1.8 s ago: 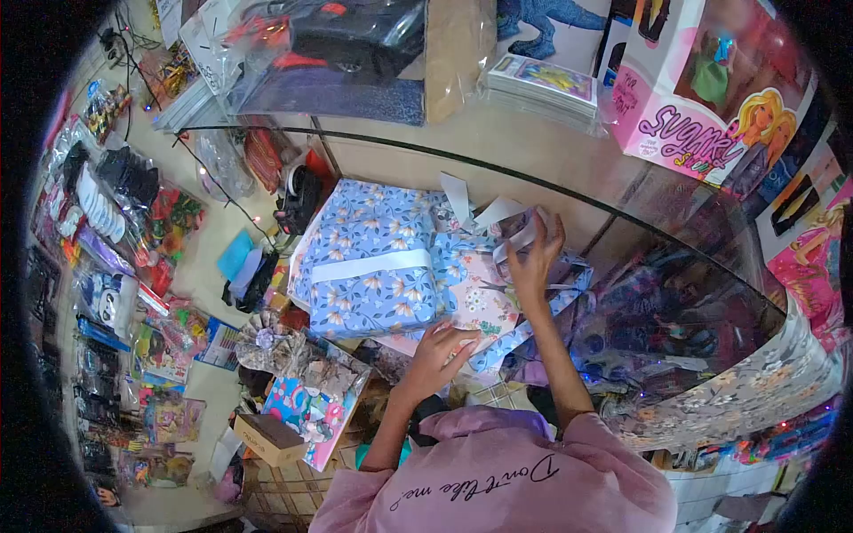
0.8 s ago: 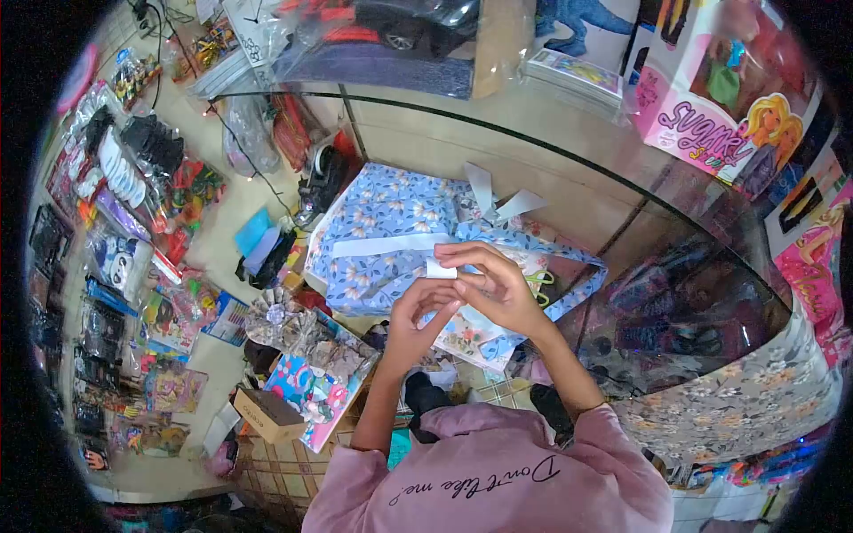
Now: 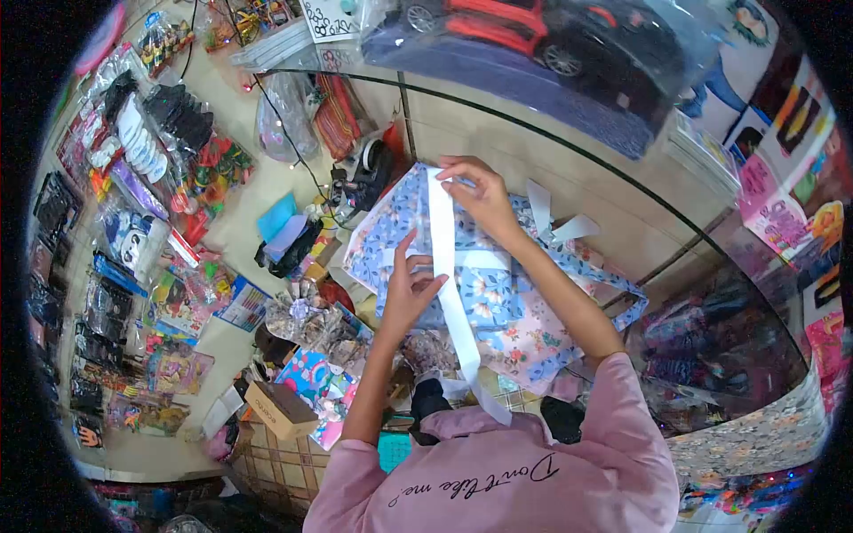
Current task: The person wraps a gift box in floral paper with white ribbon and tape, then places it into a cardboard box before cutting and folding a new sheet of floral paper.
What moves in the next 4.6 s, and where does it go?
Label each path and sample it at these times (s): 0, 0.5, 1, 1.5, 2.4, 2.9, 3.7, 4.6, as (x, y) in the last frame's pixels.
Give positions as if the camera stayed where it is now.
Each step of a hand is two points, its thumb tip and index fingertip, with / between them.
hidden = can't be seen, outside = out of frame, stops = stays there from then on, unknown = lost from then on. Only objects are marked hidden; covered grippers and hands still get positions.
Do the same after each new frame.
gift box wrapped in blue floral paper: (456, 273) (456, 273) (456, 273) (456, 273) (456, 273) (456, 273) (439, 277) (416, 235)
long white ribbon strip: (448, 286) (443, 261) (443, 264) (441, 254) (442, 256) (444, 258) (437, 270) (311, 261)
left hand: (446, 279)/(420, 238) (444, 281)/(443, 264) (453, 303)/(441, 260) (453, 308)/(441, 260) (451, 309)/(440, 259) (419, 343)/(424, 339) (407, 321)/(439, 321) (392, 323)/(366, 282)
right hand: (445, 188)/(440, 177) (446, 202)/(443, 188) (452, 218)/(451, 207) (440, 181)/(434, 172) (446, 232)/(442, 212) (447, 231)/(440, 206) (443, 242)/(444, 215) (504, 191)/(482, 181)

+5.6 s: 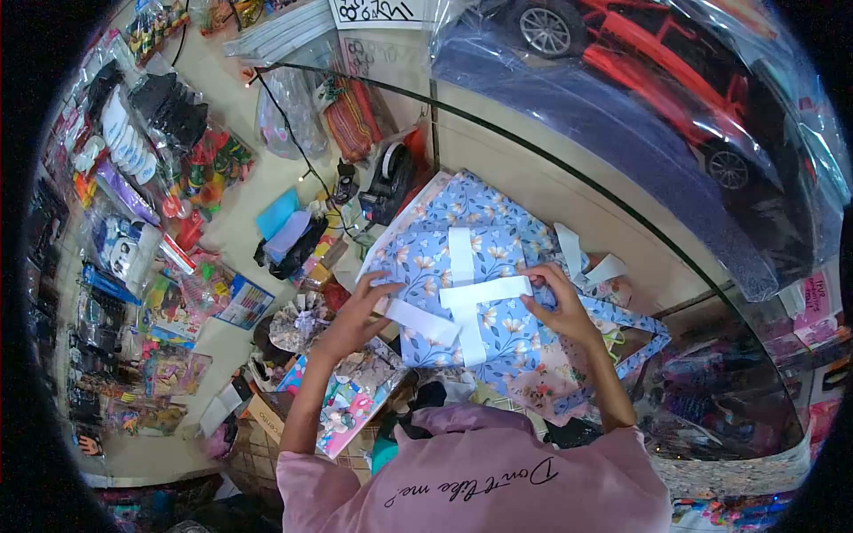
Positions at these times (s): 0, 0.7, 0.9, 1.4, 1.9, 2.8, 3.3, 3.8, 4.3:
long white ribbon strip: (473, 294) (475, 290) (469, 283) (466, 288) (464, 289) (455, 294) stops
left hand: (385, 319)/(400, 286) (412, 288)/(407, 278) (424, 294)/(422, 280) (445, 328)/(442, 292) (453, 340)/(456, 300) (465, 346)/(462, 303) (380, 312)/(396, 311) (391, 303)/(395, 300) (400, 301)/(389, 278)
right hand: (525, 299)/(525, 276) (511, 283)/(510, 274) (507, 281)/(507, 274) (504, 285)/(502, 275) (484, 300)/(484, 288) (467, 291)/(480, 289) (467, 282)/(475, 285) (474, 290)/(481, 290) (471, 294)/(483, 294)

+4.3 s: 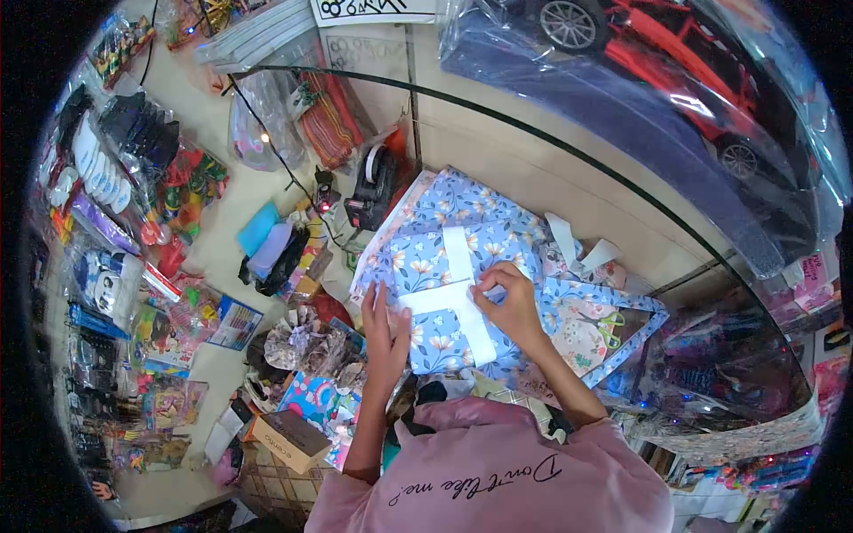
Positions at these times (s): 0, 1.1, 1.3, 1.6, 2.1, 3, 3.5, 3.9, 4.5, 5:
left hand: (402, 309)/(387, 285) (464, 334)/(461, 299) (463, 332)/(465, 300) (465, 327)/(465, 300) (451, 323)/(451, 302) (417, 326)/(420, 300) (355, 249)/(350, 230) (363, 225)/(341, 200) (366, 223)/(334, 199) (365, 227)/(341, 203)
right hand: (474, 293)/(485, 292) (486, 318)/(491, 293) (480, 318)/(482, 296) (480, 314)/(480, 295) (481, 304)/(482, 293) (455, 296)/(447, 280) (354, 231)/(352, 226) (361, 198)/(369, 205) (349, 214)/(354, 218) (349, 224)/(355, 227)

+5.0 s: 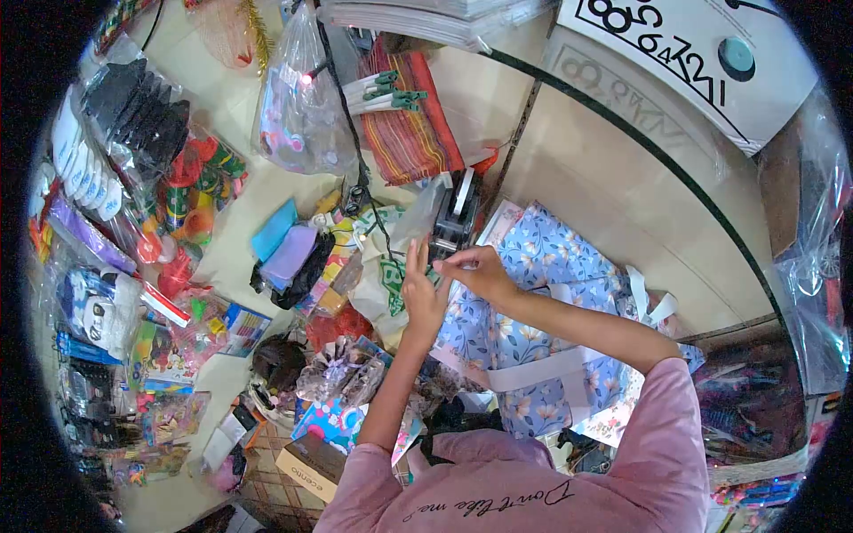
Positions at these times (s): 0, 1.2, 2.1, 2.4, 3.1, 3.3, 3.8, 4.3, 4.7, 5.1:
long white ribbon strip: (553, 365) (553, 365) (553, 365) (553, 365) (553, 365) (553, 365) (553, 365) (572, 356) (566, 358) (563, 356)
piece of clear tape: hidden (442, 272) (437, 291) (435, 357) (548, 429) (594, 408) (627, 429) (650, 339) (611, 330) (625, 317)
left hand: (449, 269)/(421, 238) (439, 279)/(442, 256) (432, 287)/(411, 273) (417, 318)/(399, 312) (548, 391)/(498, 402) (568, 412)/(539, 421) (586, 424)/(579, 427) (559, 389)/(563, 374) (574, 403)/(566, 380) (577, 401)/(572, 377)
right hand: (436, 269)/(439, 270) (442, 286)/(448, 278) (442, 317)/(443, 309) (476, 385)/(442, 370) (572, 428)/(559, 428) (624, 391)/(603, 403) (638, 428)/(633, 420) (637, 381)/(656, 341) (603, 373)/(621, 333) (602, 371)/(628, 319)

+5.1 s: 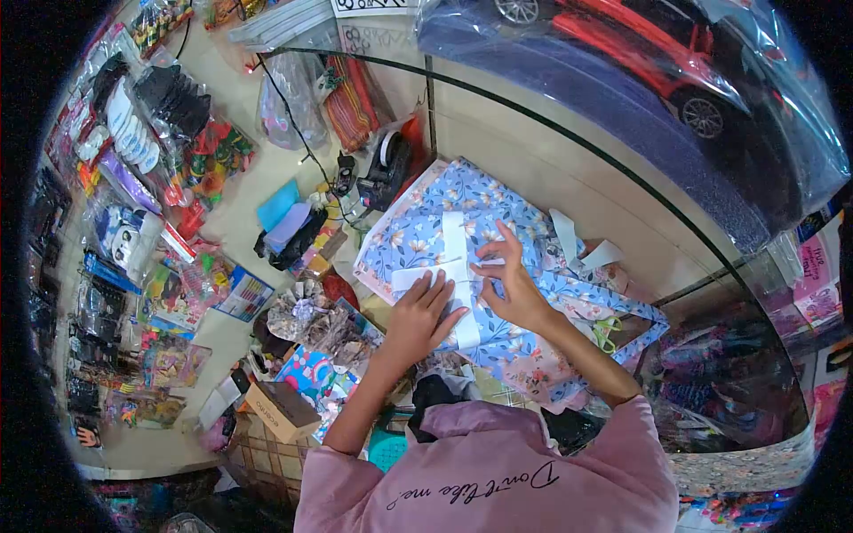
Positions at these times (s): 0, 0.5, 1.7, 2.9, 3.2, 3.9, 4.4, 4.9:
piece of clear tape: (497, 224) (486, 233) (489, 235) (474, 251) (470, 273) (455, 257) stops
left hand: (460, 314)/(450, 284) (449, 300)/(439, 272) (440, 279)/(435, 275) (448, 301)/(455, 277) (444, 298)/(452, 273) (440, 300)/(447, 277) (442, 304)/(455, 287) (442, 310)/(454, 288)
right hand: (485, 283)/(497, 224) (488, 290)/(491, 234) (487, 297)/(493, 239) (483, 253)/(485, 241) (480, 281)/(483, 274) (454, 251)/(461, 248) stops

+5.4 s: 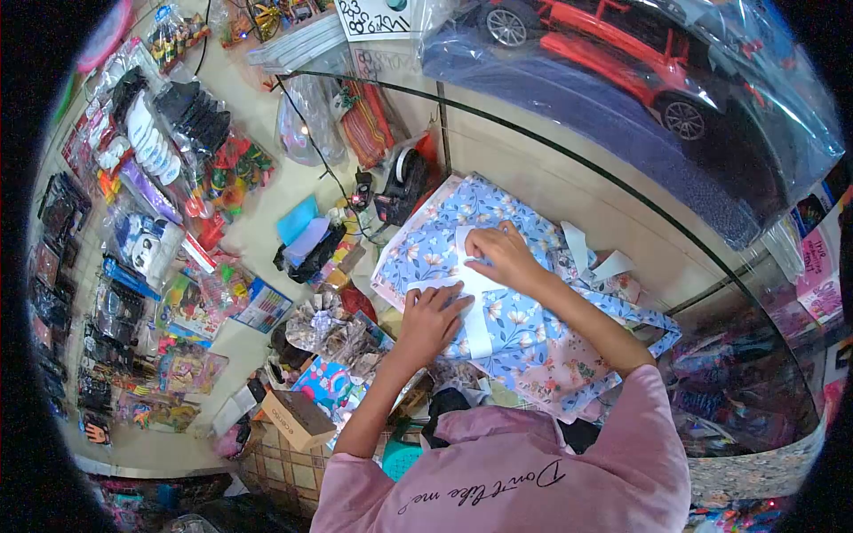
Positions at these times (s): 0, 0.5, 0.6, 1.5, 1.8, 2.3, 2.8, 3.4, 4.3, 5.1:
gift box wrapped in blue floral paper: (475, 290) (475, 290) (475, 290) (472, 292) (467, 292) (478, 284) (492, 295) (493, 301) (503, 301) (503, 301)
long white ribbon strip: (472, 281) (471, 283) (471, 286) (469, 280) (470, 300) (472, 258) (492, 284) (496, 292) stops
left hand: (457, 322)/(469, 300) (456, 322)/(469, 302) (457, 322)/(468, 303) (415, 303)/(420, 299) (422, 334)/(398, 289) (416, 317)/(417, 303) (453, 348)/(478, 345) (468, 369)/(465, 344) (445, 330)/(437, 311) (458, 340)/(453, 309)
right hand: (469, 265)/(476, 254) (470, 275)/(479, 267) (471, 286)/(479, 279) (525, 253)/(522, 262) (573, 235)/(540, 243) (593, 247)/(556, 258) (563, 235)/(547, 247) (519, 307)/(513, 282) (593, 295)/(595, 291) (584, 299)/(591, 296)

